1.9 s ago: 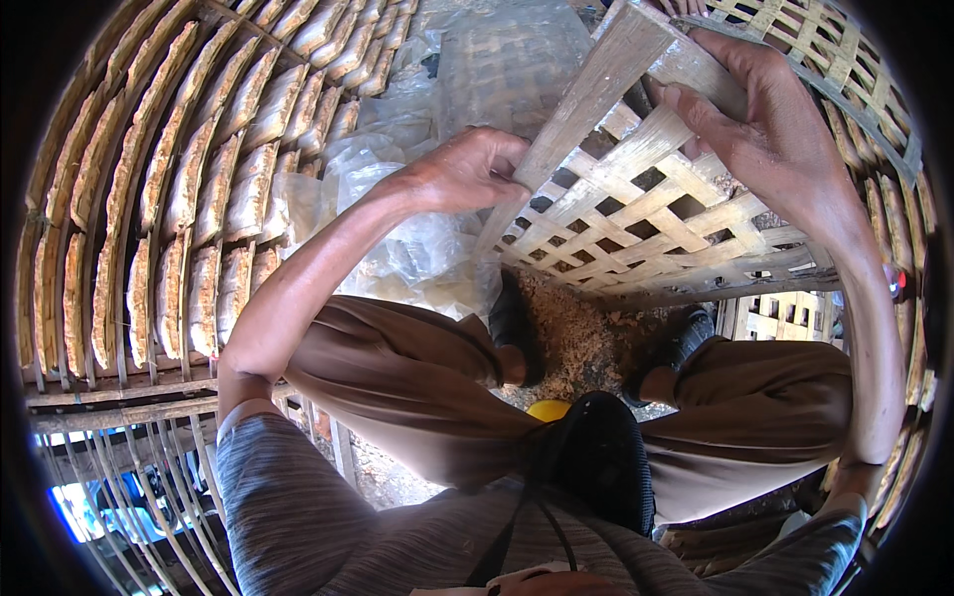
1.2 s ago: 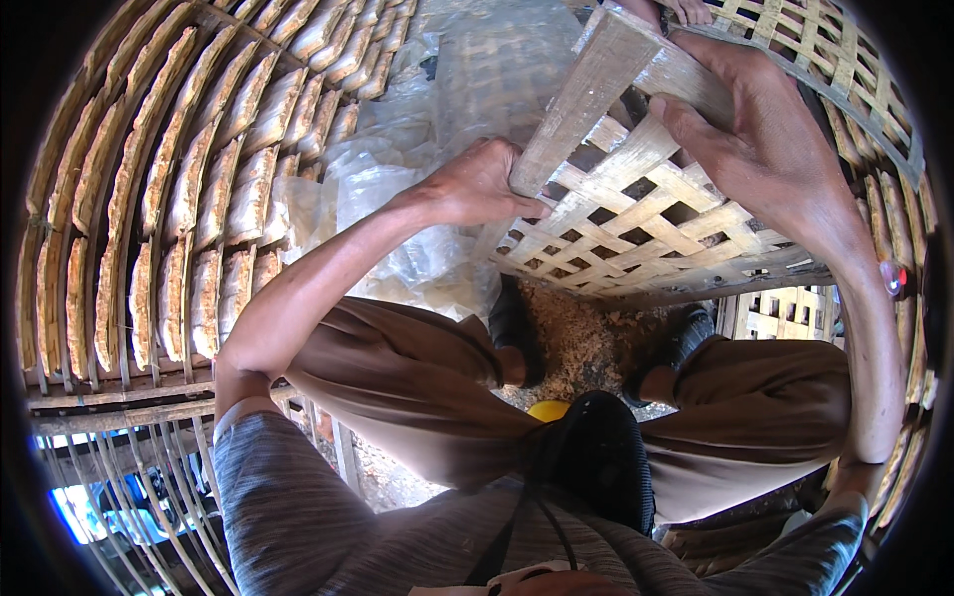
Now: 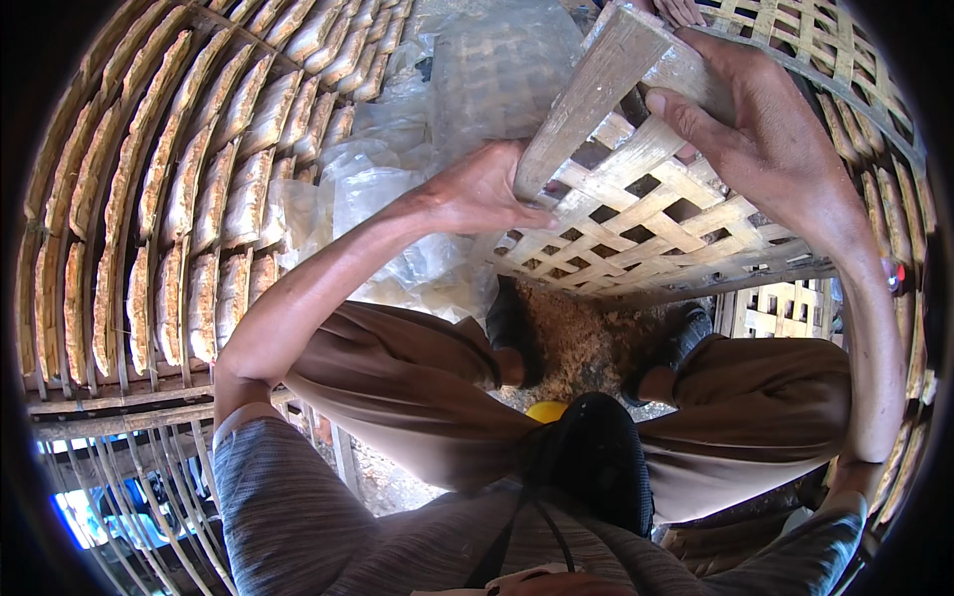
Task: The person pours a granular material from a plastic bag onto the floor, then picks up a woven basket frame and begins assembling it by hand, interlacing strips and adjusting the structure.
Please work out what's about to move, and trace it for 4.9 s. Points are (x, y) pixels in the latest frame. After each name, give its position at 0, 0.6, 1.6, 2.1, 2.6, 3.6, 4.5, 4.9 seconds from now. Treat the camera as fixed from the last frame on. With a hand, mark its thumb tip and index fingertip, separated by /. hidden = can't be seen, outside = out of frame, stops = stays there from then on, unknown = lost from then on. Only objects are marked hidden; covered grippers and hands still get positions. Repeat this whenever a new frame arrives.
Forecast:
woven bamboo lattice tray: (659, 204) (664, 202) (658, 205) (661, 202) (663, 203) (666, 205) (607, 126) (530, 75)
left hand: (547, 210)/(549, 193) (532, 209)/(533, 191) (531, 206)/(534, 181) (530, 205)/(526, 186) (525, 210)/(524, 190) (528, 225)/(534, 205) (471, 30)/(490, 69) (264, 42)/(329, 38)
right hand: (664, 101)/(652, 50) (662, 98)/(653, 44) (665, 101)/(657, 42) (664, 101)/(656, 42) (668, 98)/(664, 40) (684, 124)/(659, 77) unknown

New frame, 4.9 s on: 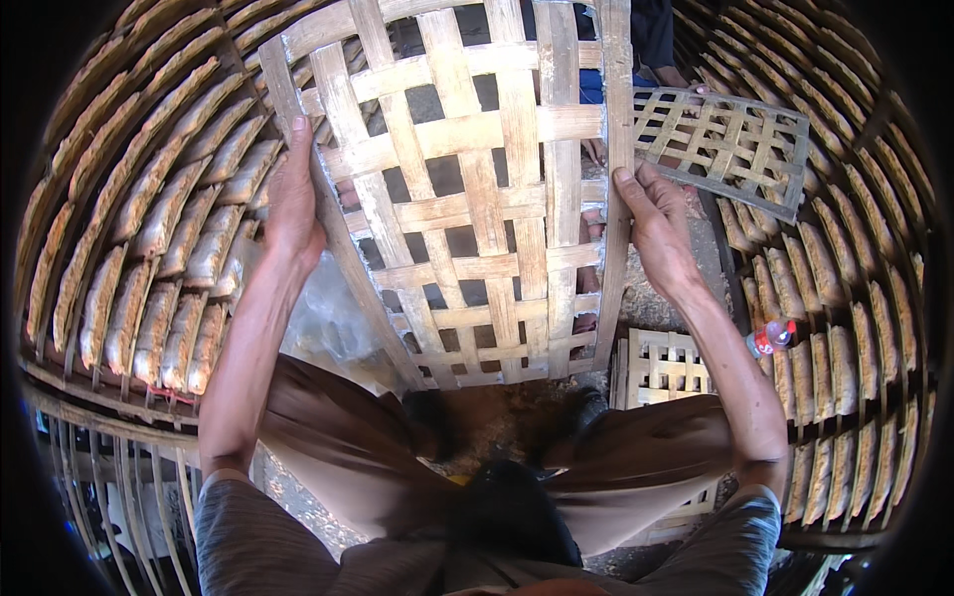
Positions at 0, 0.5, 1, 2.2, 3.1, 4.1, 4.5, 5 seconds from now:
woven bamboo lattice tray: (474, 201) (475, 213) (491, 198) (462, 215) (461, 212) (465, 217) (462, 219) (467, 211)
left hand: (306, 122)/(341, 134) (345, 224)/(358, 254) (325, 204)/(379, 229) (294, 223)/(327, 221) (298, 223)/(327, 223) (295, 226)/(322, 217) (293, 230)/(320, 222) (299, 226)/(328, 220)
right hand: (623, 170)/(610, 167) (598, 190)/(601, 162) (656, 164)/(651, 133) (614, 221)/(604, 178) (606, 183)/(598, 159) (614, 176)/(601, 159) (612, 227)/(598, 194) (607, 184)/(598, 169)

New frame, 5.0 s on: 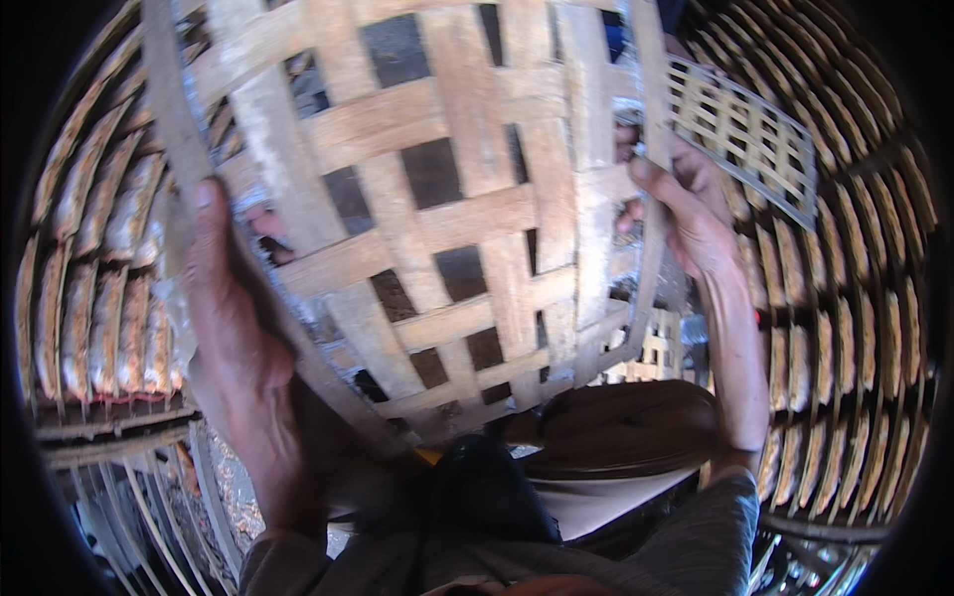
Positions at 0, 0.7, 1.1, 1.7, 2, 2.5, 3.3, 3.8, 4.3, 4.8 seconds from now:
woven bamboo lattice tray: (447, 171) (443, 140) (484, 128) (499, 125) (447, 168) (441, 176) (449, 171) (432, 176) (475, 190) (466, 187)
left hand: (202, 193)/(245, 176) (255, 166)/(343, 154) (322, 159)/(392, 190) (328, 156)/(397, 185) (269, 158)/(350, 152) (262, 162)/(346, 162) (276, 160)/(349, 159) (260, 163)/(331, 150) (296, 158)/(373, 163) (290, 161)/(364, 160)
right hand: (629, 160)/(613, 137) (500, 249)/(489, 200) (421, 246)/(393, 213) (437, 225)/(432, 237) (428, 273)/(444, 273) (400, 280)/(355, 245) (395, 285)/(387, 272) (452, 312)/(462, 296) (415, 293)/(391, 269) (410, 268)/(415, 259)

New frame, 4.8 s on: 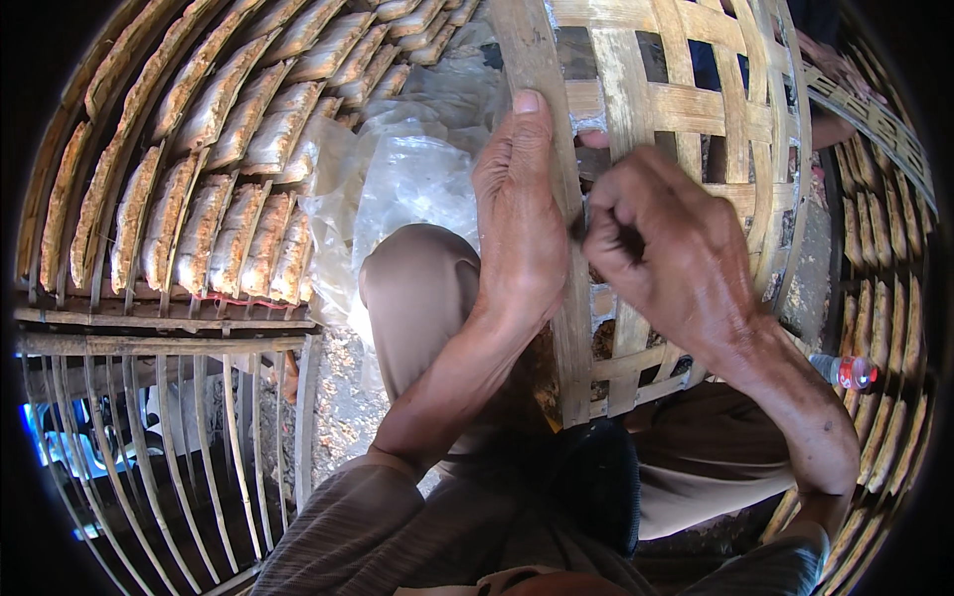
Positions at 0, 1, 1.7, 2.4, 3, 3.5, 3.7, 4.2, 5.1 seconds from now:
woven bamboo lattice tray: (686, 156) (675, 159) (668, 164) (695, 164) (705, 152) (701, 151) (716, 162) (731, 185) (682, 169)
left hand: (511, 90)/(579, 108) (519, 94)/(577, 118) (499, 95)/(572, 119) (561, 107)/(604, 127) (568, 110)/(614, 151) (563, 111)/(608, 132) (576, 112)/(619, 138) (621, 141)/(647, 161) (548, 104)/(586, 125)
right hand: (612, 225)/(624, 217) (606, 236)/(596, 213) (607, 259)/(614, 253) (626, 177)/(629, 155) (631, 192)/(647, 198) (642, 166)/(643, 112) (663, 150)/(659, 96) (699, 112)/(703, 84) (709, 176)/(709, 160)

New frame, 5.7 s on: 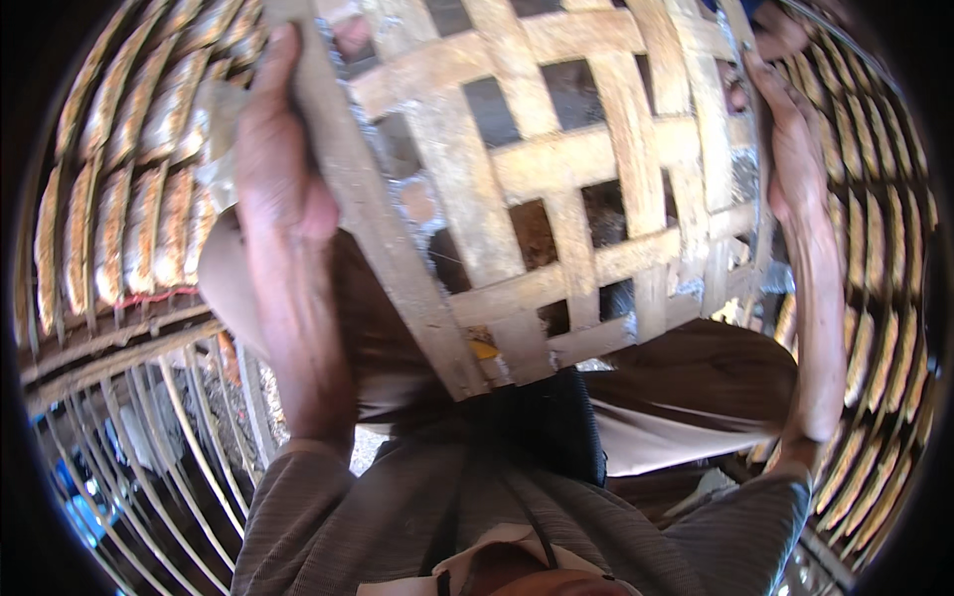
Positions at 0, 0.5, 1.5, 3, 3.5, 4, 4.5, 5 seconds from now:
woven bamboo lattice tray: (552, 97) (545, 52) (481, 15) (475, 5) (471, 4) (453, 4) (447, 5) outside
left hand: (274, 36)/(324, 17) (288, 27)/(332, 39) (255, 45)/(299, 46) (253, 44)/(295, 53) (264, 37)/(308, 49) (256, 41)/(302, 44) (255, 44)/(299, 41) (250, 53)/(298, 41)
right hand: (755, 64)/(741, 79) (764, 57)/(784, 21) (643, 182)/(638, 162) (598, 257)/(617, 227) (578, 268)/(538, 219) (584, 270)/(544, 216) (564, 281)/(550, 235) (575, 248)/(584, 188)

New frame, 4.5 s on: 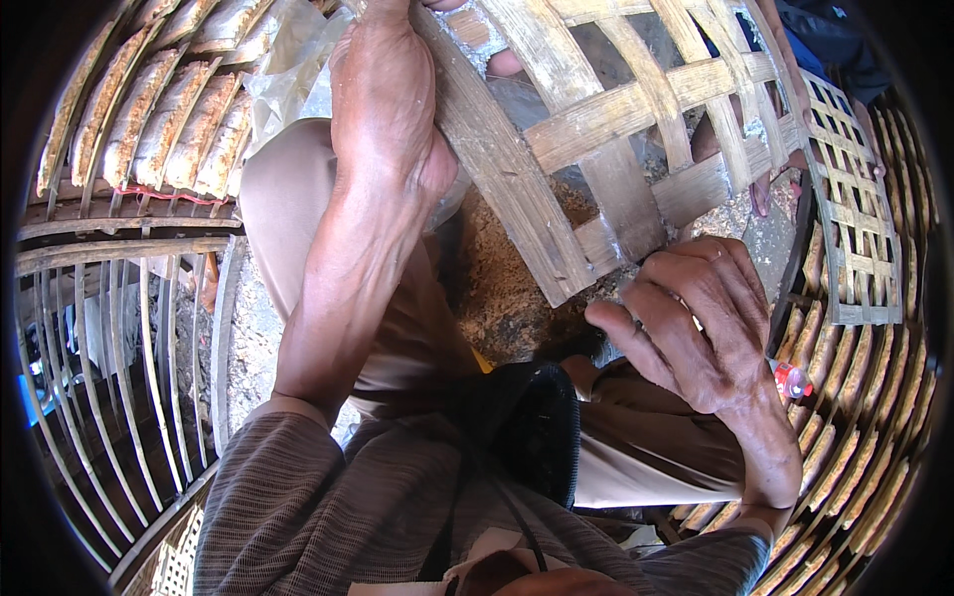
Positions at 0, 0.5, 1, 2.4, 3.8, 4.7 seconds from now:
woven bamboo lattice tray: (604, 22) (607, 15) (606, 15) (602, 32) (609, 17) (647, 1)
left hand: outside outside outside outside outside outside/(376, 9)
right hand: (608, 321)/(616, 275) (629, 294)/(660, 244) (634, 286)/(647, 214) (750, 225)/(757, 199) (768, 243)/(777, 223) (810, 201)/(822, 183)

